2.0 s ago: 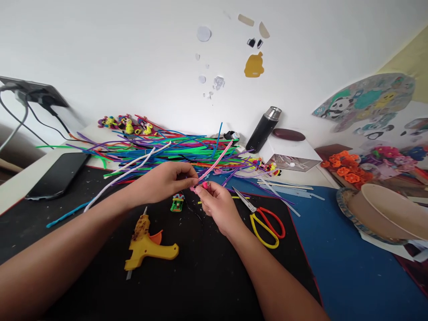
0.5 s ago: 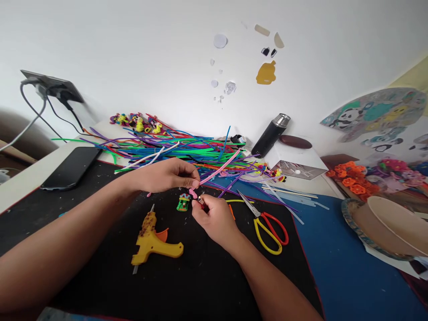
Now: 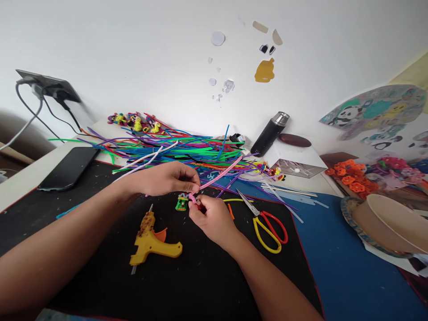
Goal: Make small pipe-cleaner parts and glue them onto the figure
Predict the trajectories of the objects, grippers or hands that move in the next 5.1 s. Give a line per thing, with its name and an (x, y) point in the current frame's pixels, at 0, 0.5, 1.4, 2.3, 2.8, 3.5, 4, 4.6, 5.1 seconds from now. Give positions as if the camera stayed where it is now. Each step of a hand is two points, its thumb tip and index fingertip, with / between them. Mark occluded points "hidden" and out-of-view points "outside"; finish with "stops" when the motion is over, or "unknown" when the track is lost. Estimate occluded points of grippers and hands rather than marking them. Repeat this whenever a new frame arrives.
long pink pipe cleaner: (220, 175) (221, 178) (210, 151) (189, 147) (194, 150) (191, 149) (191, 156) (183, 171) (183, 161)
pink lighter: (199, 202) (199, 204) (197, 201) (226, 180) (226, 180) (224, 180) (222, 182) (215, 186) (219, 183)
left hand: (200, 193)/(193, 195) (202, 195)/(195, 199) (204, 172)/(195, 175) (212, 180)/(204, 179) (213, 179)/(205, 179) (211, 176)/(203, 175) (214, 181)/(206, 181) (195, 157)/(185, 160) (165, 177)/(160, 177)
right hand: (190, 205)/(200, 214) (189, 205)/(199, 213) (185, 205)/(196, 211) (216, 177)/(214, 183) (217, 176)/(214, 185) (214, 177)/(214, 186) (210, 180)/(211, 186) (204, 185)/(206, 191) (209, 180)/(209, 187)

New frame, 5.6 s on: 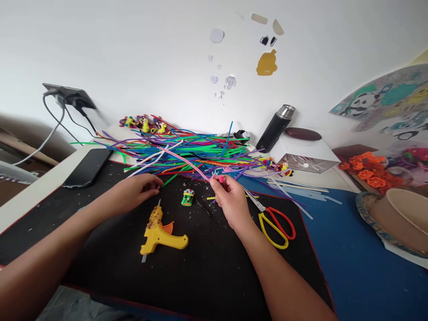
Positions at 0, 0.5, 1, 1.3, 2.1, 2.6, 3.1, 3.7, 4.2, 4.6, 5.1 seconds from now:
long pink pipe cleaner: (185, 160) (186, 164) (209, 144) (214, 142) (212, 142) (211, 170) stops
pink lighter: (221, 179) (222, 179) (245, 170) (253, 171) (256, 171) (237, 173) (231, 172) (224, 181) (218, 185) stops
tiny pink pipe-cleaner piece: (157, 188) (178, 195) (202, 202) (225, 214) stops
left hand: (164, 192)/(162, 188) (158, 191)/(153, 192) (206, 199)/(200, 201) (223, 211)/(225, 215) (222, 213)/(223, 216) (210, 166)/(210, 167) (207, 167)/(204, 170) (210, 169)/(206, 174) (210, 172)/(208, 176) (208, 167)/(204, 173) (209, 172)/(205, 177)
right hand: (210, 178)/(212, 184) (208, 178)/(211, 187) (226, 167)/(227, 173) (231, 165)/(233, 172) (232, 163)/(231, 173) (218, 172)/(218, 179) (216, 173)/(215, 180) (215, 184)/(213, 184) (209, 186)/(210, 179) (236, 194)/(234, 191) (272, 230)/(264, 213)

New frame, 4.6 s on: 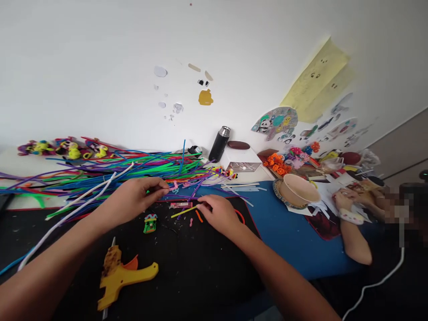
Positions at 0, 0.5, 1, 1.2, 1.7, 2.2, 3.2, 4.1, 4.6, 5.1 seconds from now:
long pink pipe cleaner: (171, 190) (172, 192) (170, 191) (172, 191) (176, 190) (167, 177) (163, 180) (166, 186) stops
red and yellow scissors: (238, 216) (224, 219) (231, 215) (230, 209) (176, 204) (155, 207) (161, 212) (167, 213) (170, 214) (173, 216)
left hand: (170, 189)/(166, 194) (172, 193)/(168, 197) (173, 192)/(167, 197) (174, 190)/(167, 199) (180, 190)/(177, 198) (165, 179)/(164, 188) (161, 184)/(156, 192) (164, 193)/(159, 199) (166, 195)/(160, 201) (166, 196)/(160, 202)
right hand: (198, 205)/(197, 202) (230, 224)/(223, 213) (228, 216)/(228, 213) (231, 209)/(230, 209) (186, 211)/(183, 207) (177, 203)/(167, 205) (161, 215)/(162, 220) (159, 216)/(165, 220) (162, 215)/(168, 220) (163, 217)/(170, 221)

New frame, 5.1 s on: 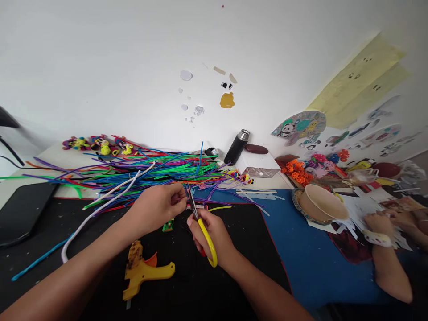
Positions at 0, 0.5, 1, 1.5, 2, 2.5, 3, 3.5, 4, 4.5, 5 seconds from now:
red and yellow scissors: (201, 229) (201, 230) (201, 231) (203, 235) (199, 239) (199, 241) (206, 245) (250, 219) (245, 227) (249, 222) (249, 222)
tiny pink pipe-cleaner piece: hidden hidden hidden (190, 189) (185, 194) (184, 192) (180, 187) (187, 195) (194, 200) stops
left hand: (186, 200)/(180, 205) (184, 201)/(178, 206) (177, 194)/(172, 198) (191, 197)/(191, 192) (193, 205)/(185, 206) (195, 203)/(185, 203) (186, 184)/(178, 185) (195, 193)/(189, 193) (200, 199)/(194, 200) (200, 200)/(192, 200) (201, 202)/(193, 204)

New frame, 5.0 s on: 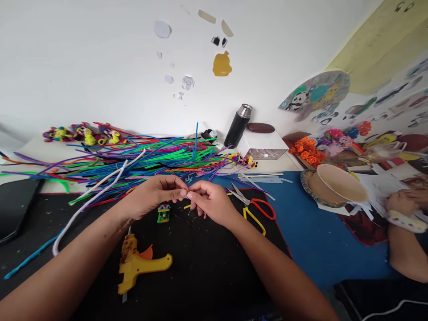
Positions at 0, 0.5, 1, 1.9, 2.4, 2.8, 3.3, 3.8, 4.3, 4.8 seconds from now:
tiny pink pipe-cleaner piece: (187, 192) (204, 185) (219, 195) (217, 197) (206, 193) (184, 177) (184, 179) (184, 180) (191, 178) (191, 180)
left hand: (192, 193)/(186, 194) (191, 198)/(188, 192) (202, 215)/(206, 210) (204, 217)/(205, 211) (193, 192)/(192, 189) (177, 180)/(177, 177) (178, 181)/(177, 177) (179, 183)/(179, 180) (176, 190)/(176, 188) (175, 193)/(175, 192)
right hand: (185, 194)/(187, 196) (203, 189)/(204, 194) (219, 198)/(218, 204) (216, 200)/(215, 206) (206, 195)/(207, 202) (183, 180)/(186, 187) (183, 180)/(185, 188) (183, 182)/(186, 190) (190, 181)/(192, 188) (189, 181)/(192, 189)

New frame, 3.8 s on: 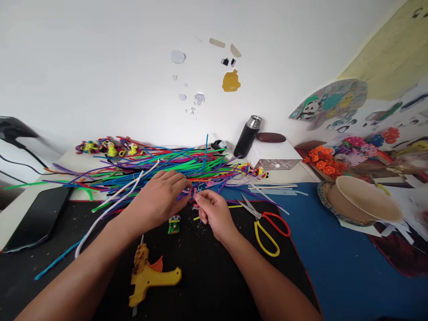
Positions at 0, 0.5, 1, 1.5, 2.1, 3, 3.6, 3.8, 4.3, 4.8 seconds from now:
small green pipe-cleaner figure: (174, 225) (174, 225) (174, 225) (174, 225) (174, 225) (174, 225) (173, 220) (174, 213) (171, 221) (172, 223)
tiny pink pipe-cleaner piece: (195, 192) (201, 190) (201, 191) (199, 193) (198, 194) (199, 194) (195, 198) (194, 199) (190, 203) (188, 206)
left hand: (190, 194)/(190, 191) (187, 201)/(187, 198) (186, 204)/(186, 203) (186, 205)/(187, 205) (180, 196)/(178, 192) (172, 232)/(179, 210) (174, 226)/(178, 210) (175, 221)/(176, 202) (171, 227)/(176, 208) (191, 204)/(186, 208)
right hand: (194, 193)/(196, 201) (200, 193)/(202, 199) (199, 193)/(202, 200) (198, 194)/(201, 201) (197, 197)/(200, 202) (198, 197)/(200, 202) (194, 200)/(197, 206) (193, 202)/(196, 208) (190, 206)/(192, 211) (190, 207)/(191, 211)

